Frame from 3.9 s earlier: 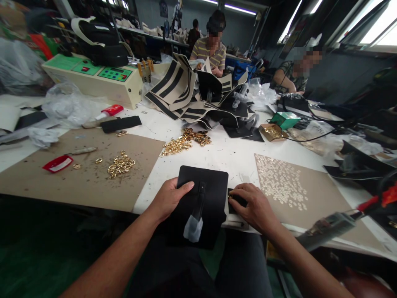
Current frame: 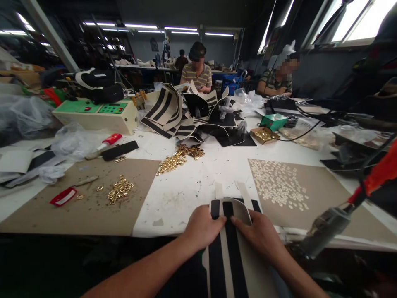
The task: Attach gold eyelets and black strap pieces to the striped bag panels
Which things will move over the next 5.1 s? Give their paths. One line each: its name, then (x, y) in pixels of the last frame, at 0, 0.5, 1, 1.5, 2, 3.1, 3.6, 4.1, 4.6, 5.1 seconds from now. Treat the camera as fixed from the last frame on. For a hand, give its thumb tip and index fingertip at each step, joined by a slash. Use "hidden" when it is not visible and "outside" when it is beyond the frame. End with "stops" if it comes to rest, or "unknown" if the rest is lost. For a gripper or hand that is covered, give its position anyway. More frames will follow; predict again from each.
black and beige striped bag panel: (228, 252) (230, 253) (233, 243) (231, 241) (231, 243) (236, 248) (235, 257) (233, 256) (232, 255) (233, 259)
left hand: (225, 219)/(227, 219) (222, 228)/(229, 229) (225, 202)/(226, 206) (223, 202)/(224, 202) (222, 202)/(219, 189) (229, 212)/(228, 204) (232, 218)/(228, 206) (232, 217)/(228, 205) stops
right hand: (234, 216)/(233, 220) (233, 227)/(232, 234) (234, 202)/(235, 206) (233, 202)/(235, 206) (232, 203)/(236, 202) (264, 205)/(262, 208) (266, 205)/(269, 211) (227, 205)/(228, 210) (228, 206)/(228, 208) (267, 219)/(269, 217)

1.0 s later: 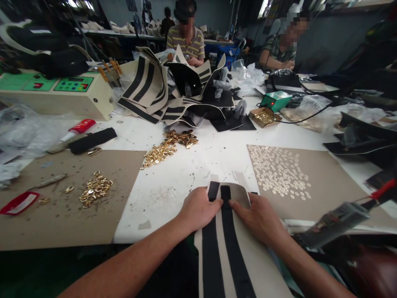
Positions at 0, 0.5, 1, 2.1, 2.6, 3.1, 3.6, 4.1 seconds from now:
black and beige striped bag panel: (231, 247) (229, 243) (228, 243) (234, 250) (233, 259) (231, 259) (230, 258) (231, 262)
left hand: (221, 200)/(222, 203) (219, 199)/(220, 198) (218, 198)/(214, 183) (225, 210)/(225, 200) (229, 215)/(225, 203) (229, 215)/(224, 202) (230, 215)/(224, 199) (228, 212)/(226, 200)
right hand: (232, 198)/(232, 202) (230, 197)/(232, 200) (230, 198)/(233, 196) (265, 198)/(261, 200) (265, 197)/(268, 202) (224, 203)/(225, 207) (225, 203)/(225, 204) (272, 220)/(273, 215)

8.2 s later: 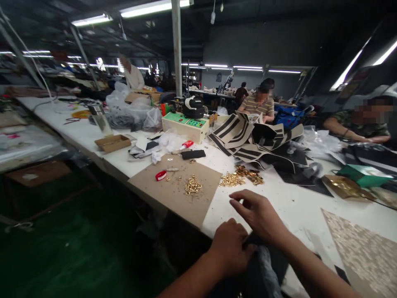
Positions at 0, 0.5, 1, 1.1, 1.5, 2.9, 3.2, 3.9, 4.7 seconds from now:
black and beige striped bag panel: (261, 272) (255, 255) (254, 256) (253, 257) (256, 257) (257, 239) (258, 241) (259, 239) (264, 234)
gold eyelet: hidden hidden hidden hidden (201, 192) (298, 246) (295, 248) (294, 246) (292, 250)
left hand: (256, 251)/(248, 247) (254, 258)/(243, 242) (254, 252)/(244, 242) (253, 251)/(244, 241) (254, 250)/(245, 239) (253, 225)/(252, 222) (254, 225)/(252, 222) (254, 225)/(252, 222) (258, 224)/(258, 221)
right hand: (232, 201)/(229, 199) (201, 188)/(200, 185) (203, 190)/(204, 188) (203, 191)/(204, 190) (204, 194)/(201, 190) (303, 248)/(304, 250) (301, 248)/(302, 250) (305, 251)/(298, 246) (300, 251)/(293, 252)

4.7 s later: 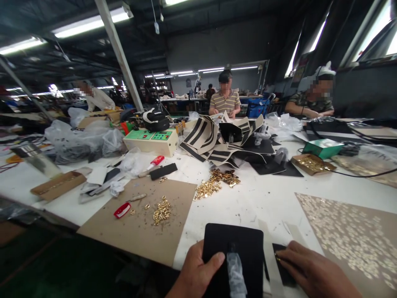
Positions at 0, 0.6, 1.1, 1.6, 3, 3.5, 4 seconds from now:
black and beige striped bag panel: (234, 261) (244, 297) outside outside outside (300, 287) (293, 282)
left hand: (224, 252)/(229, 242) outside/(229, 284) unknown

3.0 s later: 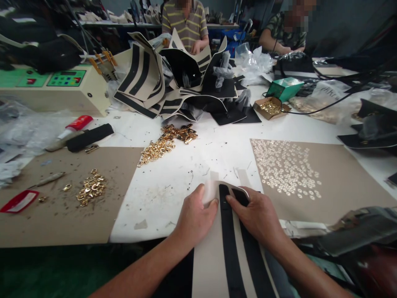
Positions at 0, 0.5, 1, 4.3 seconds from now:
black and beige striped bag panel: (231, 247) (231, 235) (227, 231) hidden
left hand: (215, 198)/(215, 196) (216, 220)/(212, 226) (214, 198)/(212, 201) unknown
right hand: (230, 195)/(228, 193) (235, 213)/(232, 216) (230, 195)/(228, 196) unknown

